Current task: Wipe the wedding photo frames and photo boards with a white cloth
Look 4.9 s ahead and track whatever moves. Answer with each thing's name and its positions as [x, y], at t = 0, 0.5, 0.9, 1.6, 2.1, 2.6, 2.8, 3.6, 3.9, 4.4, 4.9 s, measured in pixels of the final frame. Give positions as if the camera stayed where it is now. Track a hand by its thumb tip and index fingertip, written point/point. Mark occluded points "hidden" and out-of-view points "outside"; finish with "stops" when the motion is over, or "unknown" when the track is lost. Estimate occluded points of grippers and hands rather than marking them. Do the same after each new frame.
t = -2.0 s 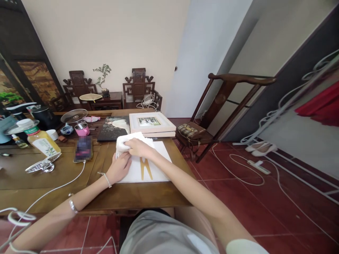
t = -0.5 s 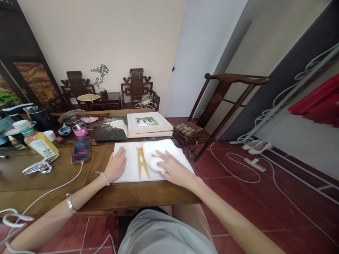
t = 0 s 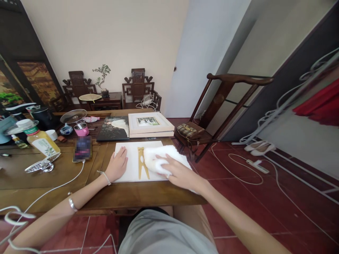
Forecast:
white folded cloth: [163, 158] [160, 155] [152, 158] [150, 171] [146, 151] [135, 158] [141, 176] [129, 142] [145, 141] [167, 163] [159, 153]
right hand: [169, 173]/[160, 174] [160, 172]/[151, 171] [158, 174]/[148, 175] [149, 193]/[139, 190] [144, 164]/[137, 160] [133, 180]/[125, 178] [142, 198]/[134, 197] [125, 148]/[124, 149] [142, 146]/[141, 147] [174, 183]/[164, 184] [162, 163]/[156, 163]

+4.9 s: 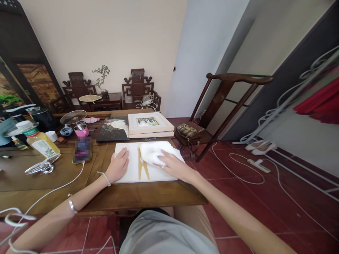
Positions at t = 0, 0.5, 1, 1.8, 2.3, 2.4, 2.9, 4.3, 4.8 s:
white folded cloth: [159, 153] [161, 153] [161, 156] [167, 173] [150, 145] [148, 147] [150, 163] [143, 146] [145, 170]
left hand: [128, 159]/[131, 152] [128, 159]/[131, 153] [128, 159]/[131, 153] [128, 159]/[131, 152] [128, 159]/[132, 152] [128, 159]/[132, 152] [127, 161]/[131, 152] [120, 149]/[123, 143] [121, 148]/[123, 142]
right hand: [162, 164]/[156, 163] [162, 165]/[158, 166] [161, 165]/[159, 166] [172, 185]/[172, 188] [142, 151]/[140, 153] [142, 158]/[136, 157] [152, 181]/[140, 181] [135, 157]/[130, 155] [149, 190]/[142, 193]

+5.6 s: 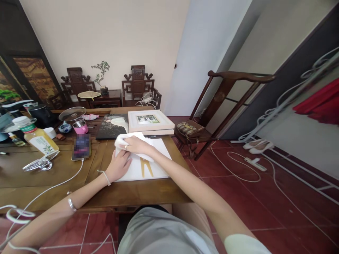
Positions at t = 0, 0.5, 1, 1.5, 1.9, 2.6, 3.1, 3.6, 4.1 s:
white folded cloth: [154, 143] [157, 141] [168, 171] [153, 143] [154, 169] [146, 146] [150, 159] [144, 161] [173, 149]

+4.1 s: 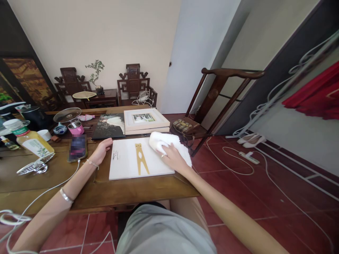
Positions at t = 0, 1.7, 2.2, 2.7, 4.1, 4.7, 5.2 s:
white folded cloth: [168, 147] hidden hidden [168, 135] [146, 170] stops
white wedding photo board with gold stand: [140, 157] hidden [132, 150] [110, 171] [95, 172] [91, 159] [97, 134]
dark photo board of bride in white gown: [109, 126] [109, 126] [109, 126] [109, 126] [106, 127] [96, 114] [114, 105]
left hand: [112, 140]/[113, 139] [107, 137]/[109, 131] [102, 191]/[109, 163] [95, 198]/[95, 184] [92, 190]/[87, 178] [89, 171]/[86, 161] [97, 140]/[98, 135]

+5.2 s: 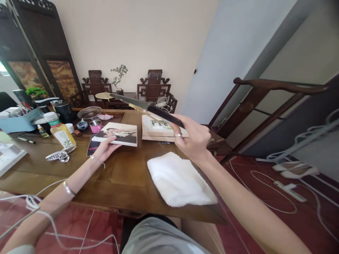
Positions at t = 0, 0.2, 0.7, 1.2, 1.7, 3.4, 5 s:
white folded cloth: [179, 180] [179, 180] [179, 180] [179, 180] [179, 180] [190, 162] [181, 156]
white wedding photo board with gold stand: [117, 133] [121, 128] [126, 127] stops
dark photo board of bride in white gown: [146, 108] [167, 121] [187, 139] [184, 153] [175, 169] hidden hidden
left hand: [115, 138]/[117, 133] [120, 132]/[121, 127] [125, 130]/[125, 127] [131, 139]/[138, 155] [155, 198]/[156, 200] unknown
right hand: [174, 125]/[169, 117] [197, 140]/[195, 128] [219, 161]/[213, 149] [205, 170]/[193, 165] [191, 191]/[182, 187] [211, 177]/[202, 162] [194, 169]/[184, 160]

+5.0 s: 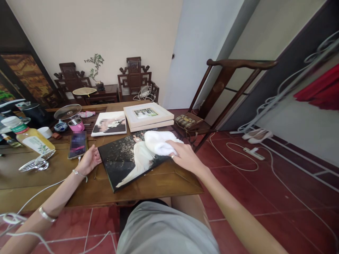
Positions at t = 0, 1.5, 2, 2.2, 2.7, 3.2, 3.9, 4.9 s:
white folded cloth: [161, 143] [163, 145] [162, 145] [163, 145] [159, 146] [155, 153] [161, 150] [159, 148]
right hand: [173, 153]/[165, 146] [171, 157]/[160, 153] [162, 154]/[154, 153] [161, 158]/[153, 153] [154, 163]/[147, 160] [164, 156]/[167, 159] [174, 143]/[175, 136] [156, 161]/[151, 161]

